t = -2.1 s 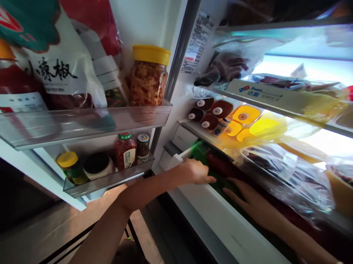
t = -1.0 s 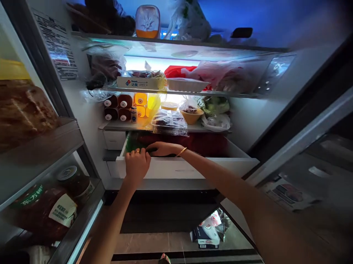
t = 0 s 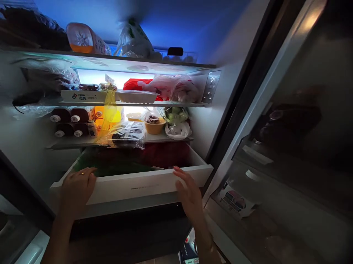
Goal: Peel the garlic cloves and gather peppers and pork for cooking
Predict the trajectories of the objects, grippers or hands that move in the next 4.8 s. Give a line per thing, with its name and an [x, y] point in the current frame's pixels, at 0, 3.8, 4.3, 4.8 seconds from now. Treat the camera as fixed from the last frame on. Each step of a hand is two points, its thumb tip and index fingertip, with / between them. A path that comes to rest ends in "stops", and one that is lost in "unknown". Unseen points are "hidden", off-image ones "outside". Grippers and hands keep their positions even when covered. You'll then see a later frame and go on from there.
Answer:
white fridge drawer: [138, 186] [129, 179] stops

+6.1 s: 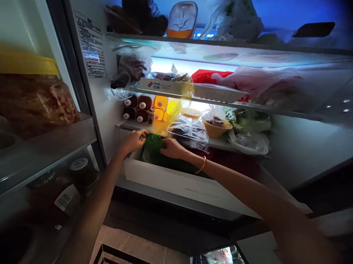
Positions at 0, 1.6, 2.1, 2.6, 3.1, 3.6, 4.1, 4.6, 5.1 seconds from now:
green plastic bag: [156, 149] [159, 146] [166, 149] [169, 160] [170, 153] [168, 149] [162, 147] [156, 143] [160, 151]
long green pepper: hidden hidden hidden hidden [164, 138] [155, 107] [139, 128] [141, 102] [161, 113]
left hand: [145, 140]/[149, 137] [165, 152]/[166, 150] [163, 152]/[163, 146] [161, 156]/[164, 154] [163, 154]/[163, 153] [164, 153]/[162, 157] [168, 152]/[167, 158] [156, 136]/[155, 137] [149, 134]/[155, 128]
right hand: [163, 150]/[162, 150] [164, 140]/[163, 141] [173, 148]/[173, 150] [156, 145]/[159, 145] [158, 122]/[164, 125] [145, 77]/[156, 90] [133, 115]/[138, 120] [146, 75]/[148, 83] [169, 73]/[162, 79]

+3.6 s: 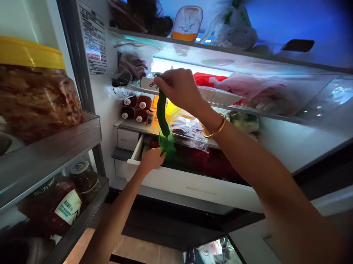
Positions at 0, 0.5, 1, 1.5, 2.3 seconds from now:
green plastic bag: [168, 150] [161, 148] [156, 143] [160, 152] [161, 151]
long green pepper: [162, 109] [148, 130] [149, 103] [169, 115] [222, 112]
left hand: [165, 153]/[163, 157] [170, 153]/[168, 159] [158, 137]/[156, 138] [153, 135]/[157, 129] [153, 137]/[153, 130]
right hand: [154, 78]/[163, 91] [144, 117]/[146, 121] [158, 76]/[157, 84] [182, 76]/[171, 81] [305, 109]/[287, 119]

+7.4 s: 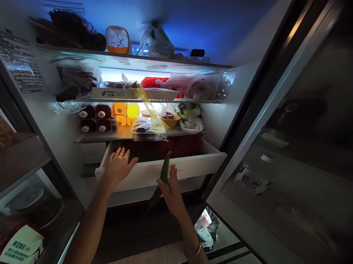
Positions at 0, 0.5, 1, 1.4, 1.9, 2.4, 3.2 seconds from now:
white fridge drawer: [160, 171] [157, 160] [159, 157] [168, 171] [171, 170] [169, 172] [169, 172]
long green pepper: [162, 178] [158, 172] [162, 163] [140, 134] [139, 157] [142, 156] hidden
left hand: [136, 158]/[128, 151] [140, 149]/[138, 138] [135, 151]/[136, 150] [137, 166]/[138, 164] [136, 167]/[138, 161] stops
right hand: [159, 180]/[158, 170] [156, 167]/[153, 169] [160, 163]/[158, 160] [139, 142]/[144, 137] [143, 161]/[142, 156] [145, 158]/[140, 153] [106, 82]/[110, 83]

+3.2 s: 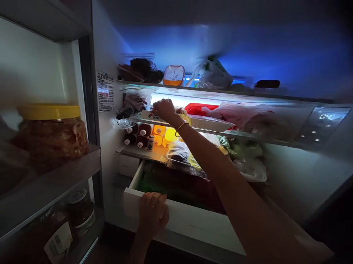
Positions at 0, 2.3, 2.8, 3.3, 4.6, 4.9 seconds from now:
clear pack of red chili peppers: [156, 110] hidden hidden hidden hidden outside

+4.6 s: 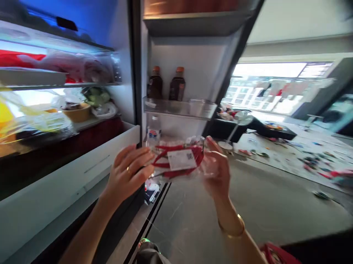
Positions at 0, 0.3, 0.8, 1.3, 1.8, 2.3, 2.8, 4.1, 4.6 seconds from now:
clear pack of red chili peppers: [176, 159] [114, 187] [80, 213] [84, 223] [109, 223] [147, 206] [182, 215] [162, 223] [65, 117]
left hand: [152, 166]/[154, 171] [85, 217]/[94, 212] [70, 240]/[57, 225] [82, 244]/[63, 232] [108, 239]/[101, 221] [146, 217]/[143, 203] [159, 219]/[158, 212] [139, 233]/[149, 224] [74, 203]/[88, 195]
right hand: [195, 167]/[207, 154] [133, 183]/[135, 164] [102, 207]/[104, 183] [108, 217]/[112, 187] [128, 222]/[131, 194] [163, 205]/[160, 184] [191, 206]/[183, 185] [175, 210]/[164, 198] [77, 124]/[85, 114]

